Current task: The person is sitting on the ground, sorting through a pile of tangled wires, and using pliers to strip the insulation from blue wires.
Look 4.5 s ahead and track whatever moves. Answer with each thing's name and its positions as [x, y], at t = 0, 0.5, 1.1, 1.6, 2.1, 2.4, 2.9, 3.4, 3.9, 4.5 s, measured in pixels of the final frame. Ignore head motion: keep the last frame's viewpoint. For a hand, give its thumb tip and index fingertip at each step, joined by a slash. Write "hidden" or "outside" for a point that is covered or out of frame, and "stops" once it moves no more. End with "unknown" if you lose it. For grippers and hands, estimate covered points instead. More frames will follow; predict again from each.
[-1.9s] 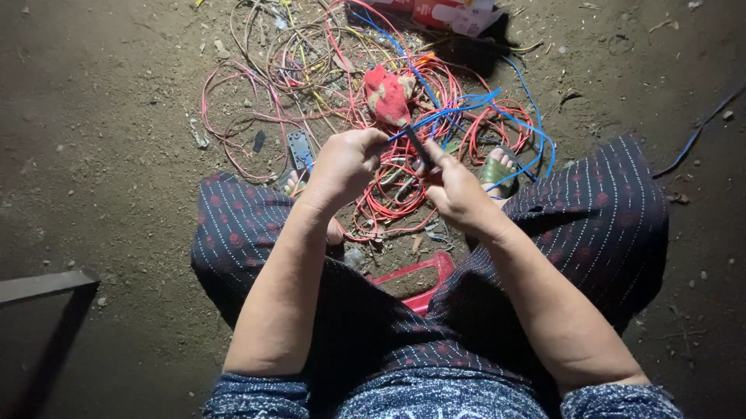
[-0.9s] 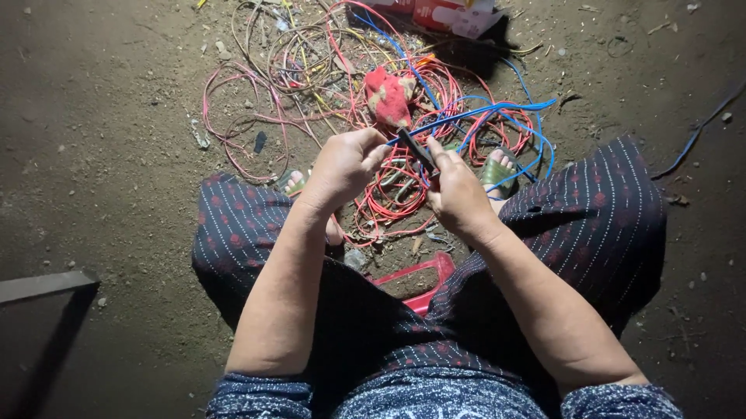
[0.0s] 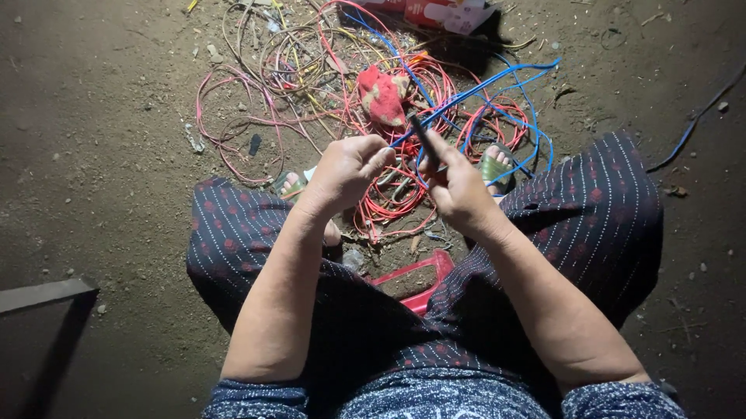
red-handled pliers: [429, 149] [444, 151] [422, 159] [413, 164] [407, 157] [414, 156] [460, 137] [418, 161] [416, 161] [422, 154]
blue wire: [455, 101] [460, 99] [440, 104] [434, 115] [439, 95] [442, 97] [472, 99] [444, 96] [433, 93] [429, 96]
small grey switch block: hidden hidden hidden hidden [366, 172] [381, 162] [368, 180] [378, 205] [384, 194] [391, 180]
left hand: [386, 155]/[389, 162] [379, 162]/[377, 165] [379, 168]/[378, 172] [358, 176]/[350, 169] [365, 207]/[363, 207] [377, 177]/[357, 139] [378, 156]/[382, 162] [388, 160]/[391, 168] [377, 171]/[395, 158] [384, 169]/[393, 170]
right hand: [436, 184]/[429, 131] [437, 174]/[433, 136] [431, 182]/[426, 130] [422, 190]/[411, 142] [416, 190]/[406, 141] [419, 186]/[409, 136] [458, 164]/[469, 113] [425, 190]/[418, 138] [425, 199]/[410, 146] [422, 190]/[411, 138]

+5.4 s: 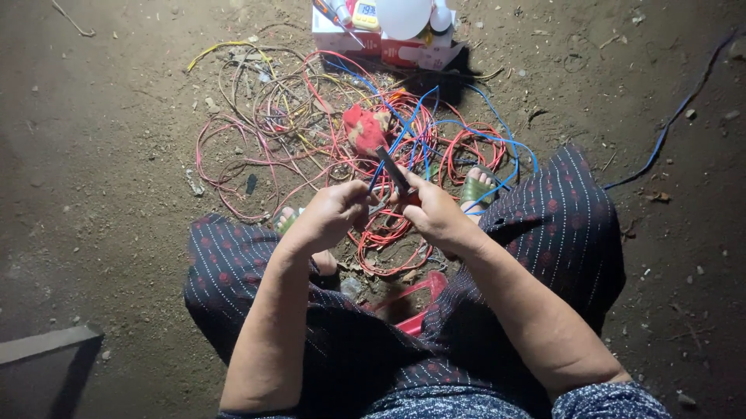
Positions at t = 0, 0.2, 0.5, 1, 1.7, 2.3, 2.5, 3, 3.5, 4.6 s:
red-handled pliers: [401, 183] [398, 184] [399, 181] [397, 183] [399, 183] [399, 182] [399, 182] [401, 200] [409, 192] [396, 186]
small grey switch block: [374, 212] [374, 212] [374, 211] [373, 211] [363, 219] [354, 226] [352, 226] stops
left hand: [361, 205]/[370, 207] [369, 194]/[377, 197] [369, 206]/[375, 200] [365, 197]/[375, 192] [362, 204]/[377, 194] [364, 201]/[375, 196] [361, 203]/[373, 197] [367, 199]/[377, 198] [366, 200]/[377, 193] [359, 196]/[369, 188]
right hand: [408, 215]/[395, 166] [412, 206]/[406, 153] [406, 215]/[395, 166] [405, 217]/[395, 166] [411, 210]/[403, 158] [404, 215]/[391, 175] [408, 218]/[394, 175] [396, 219]/[381, 199] [404, 211]/[392, 180] [401, 219]/[390, 173]

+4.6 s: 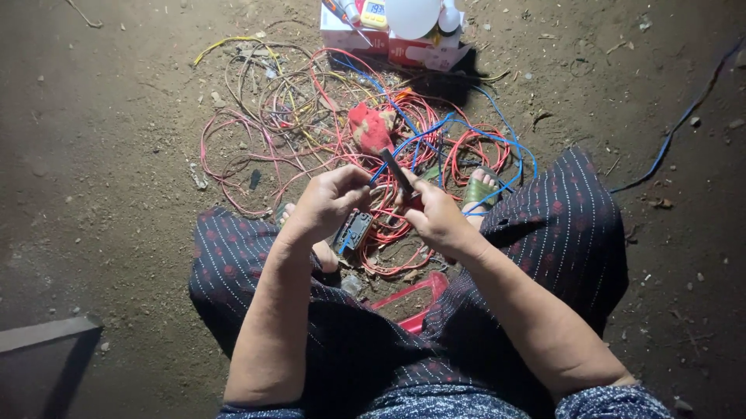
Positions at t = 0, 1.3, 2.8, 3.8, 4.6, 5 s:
red-handled pliers: [404, 185] [425, 177] [406, 200] [402, 202] [402, 194] [409, 194]
blue wire: [414, 139] [423, 135] [403, 138] [387, 138] [399, 153] [404, 156]
left hand: [368, 194]/[379, 186] [368, 188]/[371, 187] [371, 174]/[372, 173] [377, 178]/[381, 177] [360, 174]/[367, 171] [361, 179]/[368, 176]
right hand: [409, 218]/[399, 172] [427, 202]/[419, 155] [407, 224]/[394, 189] [389, 213]/[379, 196] [411, 216]/[389, 172] [412, 214]/[397, 182]

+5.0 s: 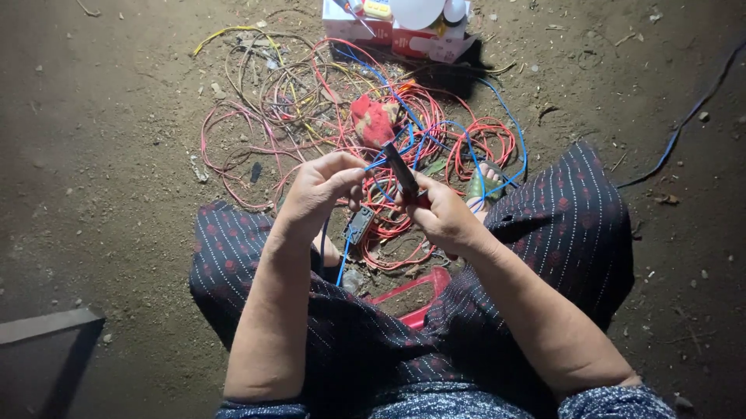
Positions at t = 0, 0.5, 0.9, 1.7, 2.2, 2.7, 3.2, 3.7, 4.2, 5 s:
blue wire: [403, 149] [415, 139] [405, 139] [406, 130] [409, 130] [419, 125] [420, 126] [416, 131] [417, 140] [411, 139]
left hand: [360, 173]/[367, 170] [369, 182]/[374, 178] [368, 175]/[374, 173] [374, 174]/[383, 175] [370, 172]/[377, 174] [378, 195]/[373, 199] [381, 183]/[388, 190] [377, 180]/[386, 182] [374, 169]/[381, 175] [374, 161]/[381, 172]
right hand: [412, 209]/[396, 176] [420, 204]/[414, 152] [411, 215]/[401, 168] [412, 211]/[418, 159] [416, 211]/[405, 167] [418, 216]/[428, 170] [418, 203]/[430, 156] [420, 206]/[422, 159] [417, 208]/[425, 155] [414, 203]/[400, 175]

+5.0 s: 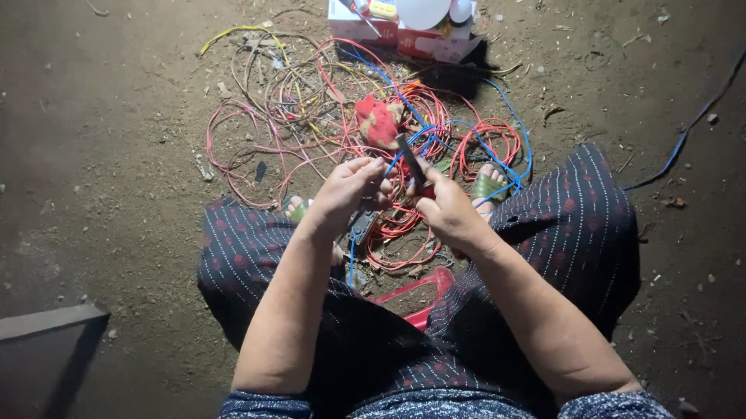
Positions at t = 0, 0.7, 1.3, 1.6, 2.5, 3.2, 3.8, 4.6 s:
red-handled pliers: [420, 178] [398, 200] [399, 192] [405, 191] [413, 191] [409, 194] [410, 206] [417, 216]
blue wire: [417, 137] [415, 163] [412, 150] [416, 143] [414, 156] [413, 156] [415, 167] [415, 180]
left hand: [381, 159]/[387, 170] [375, 182]/[371, 183] [381, 191]/[378, 191] [377, 180]/[383, 180] [364, 176]/[367, 179] [364, 176]/[371, 180] [379, 187]/[375, 186] [363, 179]/[362, 184]
right hand: [420, 202]/[406, 174] [398, 217]/[387, 208] [412, 220]/[407, 170] [408, 218]/[397, 174] [405, 210]/[398, 189] [404, 210]/[394, 181] [406, 220]/[400, 213] [416, 222]/[412, 219]

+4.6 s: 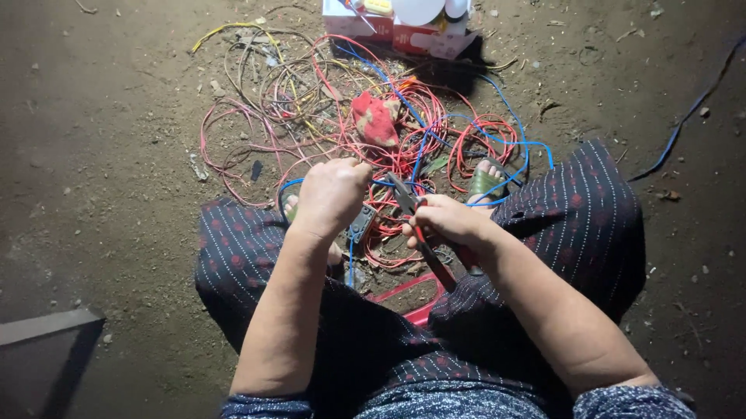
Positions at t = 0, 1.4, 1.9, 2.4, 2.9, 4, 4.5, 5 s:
red-handled pliers: [417, 213] [437, 185] [424, 195] [450, 180] [434, 185] stops
blue wire: [415, 177] [463, 130] [464, 126] [468, 114] [461, 117] [448, 106] [463, 122] [451, 118]
left hand: [363, 177]/[362, 182] [378, 175]/[388, 172] [390, 166]/[388, 178] [386, 160]/[391, 162] [392, 167]/[393, 178] [396, 165]/[397, 170] [388, 166]/[388, 183] [391, 178]/[392, 174]
right hand: [416, 219]/[413, 217] [425, 206]/[413, 179] [414, 218]/[400, 197] [432, 196]/[429, 183] [427, 208]/[418, 194] [426, 205]/[418, 192] [418, 202]/[415, 172] [423, 211]/[412, 199]

